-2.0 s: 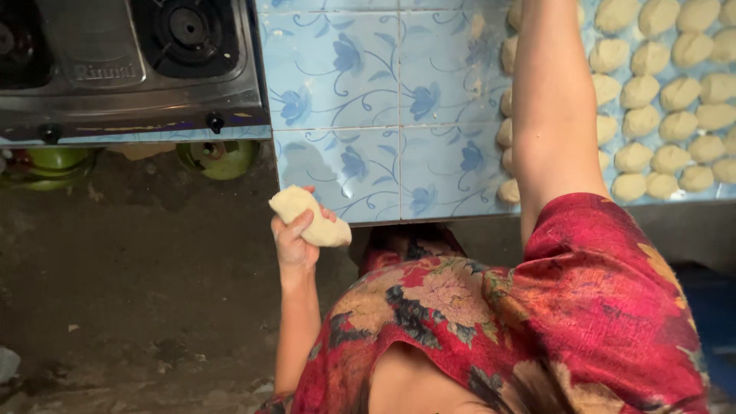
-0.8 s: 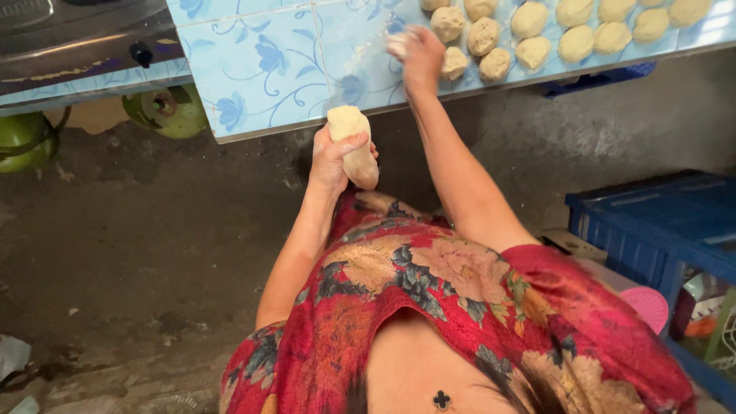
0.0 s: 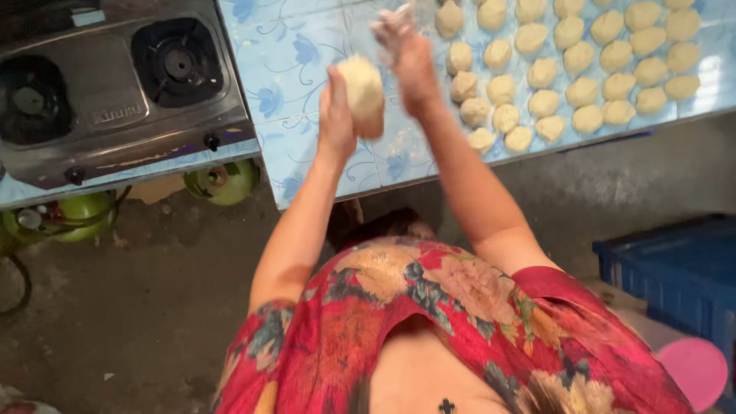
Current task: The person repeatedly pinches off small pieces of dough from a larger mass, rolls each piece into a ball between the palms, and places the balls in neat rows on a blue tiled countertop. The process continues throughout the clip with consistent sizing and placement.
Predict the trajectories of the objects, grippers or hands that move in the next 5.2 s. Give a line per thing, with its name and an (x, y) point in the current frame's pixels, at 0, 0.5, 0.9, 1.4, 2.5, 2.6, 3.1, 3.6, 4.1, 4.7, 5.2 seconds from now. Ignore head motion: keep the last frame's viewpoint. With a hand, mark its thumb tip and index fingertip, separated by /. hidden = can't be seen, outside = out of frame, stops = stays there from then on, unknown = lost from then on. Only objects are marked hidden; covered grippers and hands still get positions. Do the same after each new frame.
short dough log: (362, 95) (380, 12) (404, 32) (425, 95) (367, 104) (359, 58) outside (399, 26) (395, 94) (359, 8) outside
left hand: (329, 60)/(363, 55) (342, 3)/outside (439, 41)/outside (448, 77)/(448, 61) (374, 96)/(368, 76) (346, 39)/(337, 2) outside (415, 30)/outside (421, 90)/(417, 91) outside outside
right hand: (407, 24)/(384, 15) (372, 15)/outside outside (427, 50)/(413, 28) outside outside outside (414, 25)/outside (402, 8)/outside outside outside

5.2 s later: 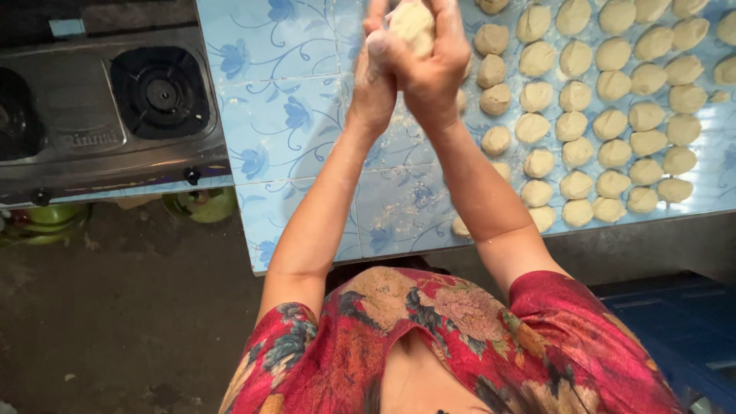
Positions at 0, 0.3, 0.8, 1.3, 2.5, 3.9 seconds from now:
small dough scrap: (720, 97) (720, 97) (720, 97) hidden (655, 232) (669, 192)
left hand: (374, 36)/outside (439, 88)/(408, 3) (412, 119)/(415, 119) (408, 140)/(413, 152) (547, 222)/(544, 226) (611, 174)/(621, 175)
right hand: (392, 34)/(414, 5) (461, 18)/outside (408, 90)/(405, 67) (434, 30)/(462, 6) (620, 225)/(627, 218) (631, 182)/(633, 162)

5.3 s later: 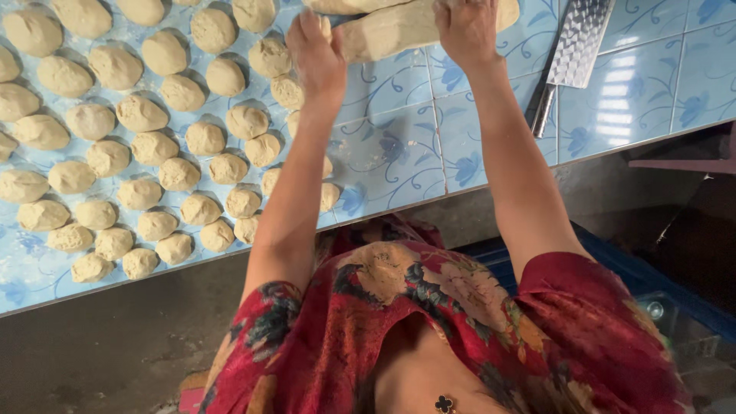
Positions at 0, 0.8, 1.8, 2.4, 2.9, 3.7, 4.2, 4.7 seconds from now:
long dough log: (408, 28) (410, 99) (409, 136) (405, 107) (179, 195) (39, 162) outside outside
left hand: (339, 33)/(314, 11) (403, 50)/(388, 32) (399, 146)/(401, 107) (395, 95)/(394, 87) (178, 190)/(156, 178) (46, 151)/(17, 121) (54, 124)/(54, 107) outside
right hand: (440, 14)/(447, 10) (432, 50)/(443, 33) (426, 144)/(431, 118) (439, 123)/(444, 96) (249, 194)/(236, 163) (116, 127)/(115, 104) (94, 150)/(106, 130) outside

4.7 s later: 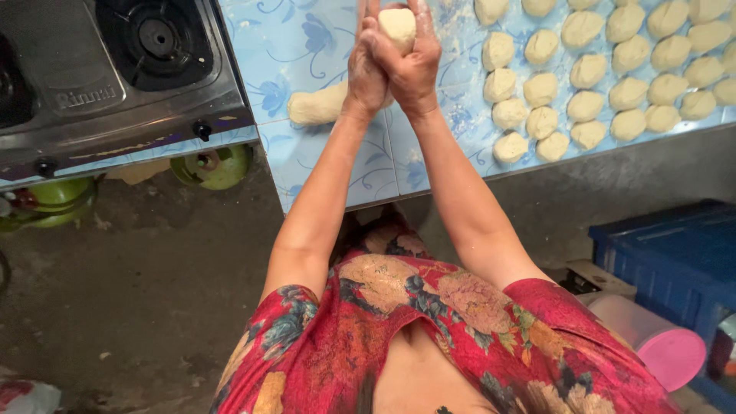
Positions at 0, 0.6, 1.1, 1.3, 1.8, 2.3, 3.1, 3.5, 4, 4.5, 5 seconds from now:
long dough log: (362, 80) (382, 79) (361, 106) (379, 114) (380, 83) (390, 58) (373, 114) (376, 107) (381, 107) (384, 102) (370, 60)
dough ball: hidden hidden hidden hidden hidden hidden hidden outside outside (477, 6) (476, 15)
left hand: (370, 27)/outside (413, 68)/(408, 20) (407, 98)/(404, 96) (414, 102)/(414, 95) (354, 59)/(370, 27) (397, 33)/outside (415, 106)/(417, 91) (402, 103)/(407, 91) (397, 102)/(401, 88) (397, 100)/(399, 86) (340, 40)/(364, 8)
right hand: (388, 22)/(399, 7) (424, 49)/(399, 3) (400, 54)/(404, 48) outside (407, 53)/(426, 15) (397, 25)/outside (402, 84)/(396, 64) outside unknown

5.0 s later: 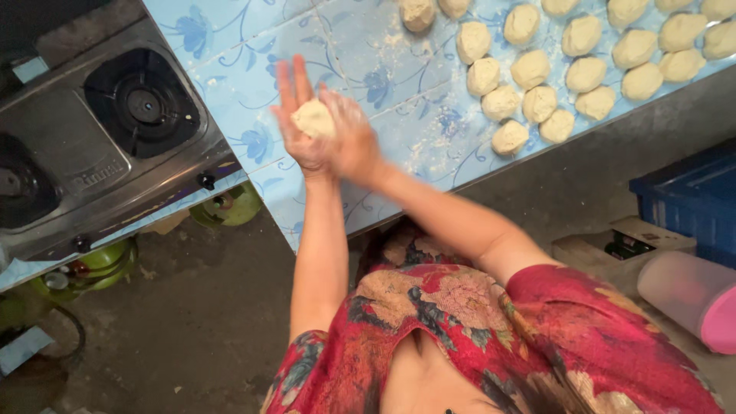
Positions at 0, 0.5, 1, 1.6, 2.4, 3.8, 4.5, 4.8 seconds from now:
long dough log: (314, 121) (340, 115) (342, 131) (356, 152) (336, 144) (378, 187) (368, 177) (367, 178)
dough ball: hidden hidden hidden hidden (428, 73) (428, 73) (428, 73) (435, 49)
left hand: (277, 117)/(292, 79) (310, 106)/(331, 69) (367, 139)/(358, 97) (383, 148)/(378, 146) (293, 131)/(310, 95) (397, 175)/(399, 163) (377, 167)/(379, 155) (374, 166)/(374, 155)
right hand: (318, 137)/(335, 86) (323, 106)/(345, 75) (358, 133)/(329, 81) (356, 88)/(366, 81) (337, 162)/(355, 106) (380, 139)/(384, 133) (402, 88)/(421, 54) (420, 58)/(426, 42)

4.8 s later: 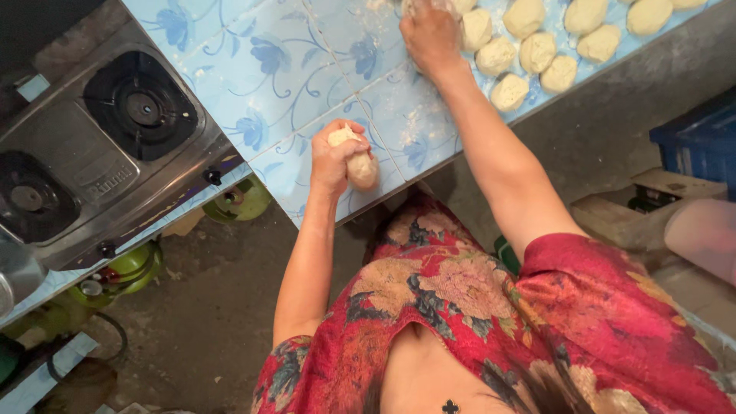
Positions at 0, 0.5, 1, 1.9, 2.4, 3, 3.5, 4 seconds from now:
long dough log: (354, 155) (349, 143) (354, 73) (309, 106) (341, 162) (329, 123) (341, 79) (367, 79)
dough ball: hidden (425, 44) (386, 160) stops
left hand: (360, 142)/(360, 130) (356, 139)/(355, 120) (261, 80)/outside (340, 103)/(301, 43) (361, 131)/(355, 112) (339, 114)/(338, 100) (306, 69)/(309, 32) (367, 63)/(358, 41)
right hand: (405, 19)/outside (405, 58)/(431, 17) (305, 109)/(273, 0) (312, 89)/(293, 61) (338, 103)/(330, 91) (426, 35)/(429, 37) (374, 78)/(355, 39) (330, 62)/(347, 41)

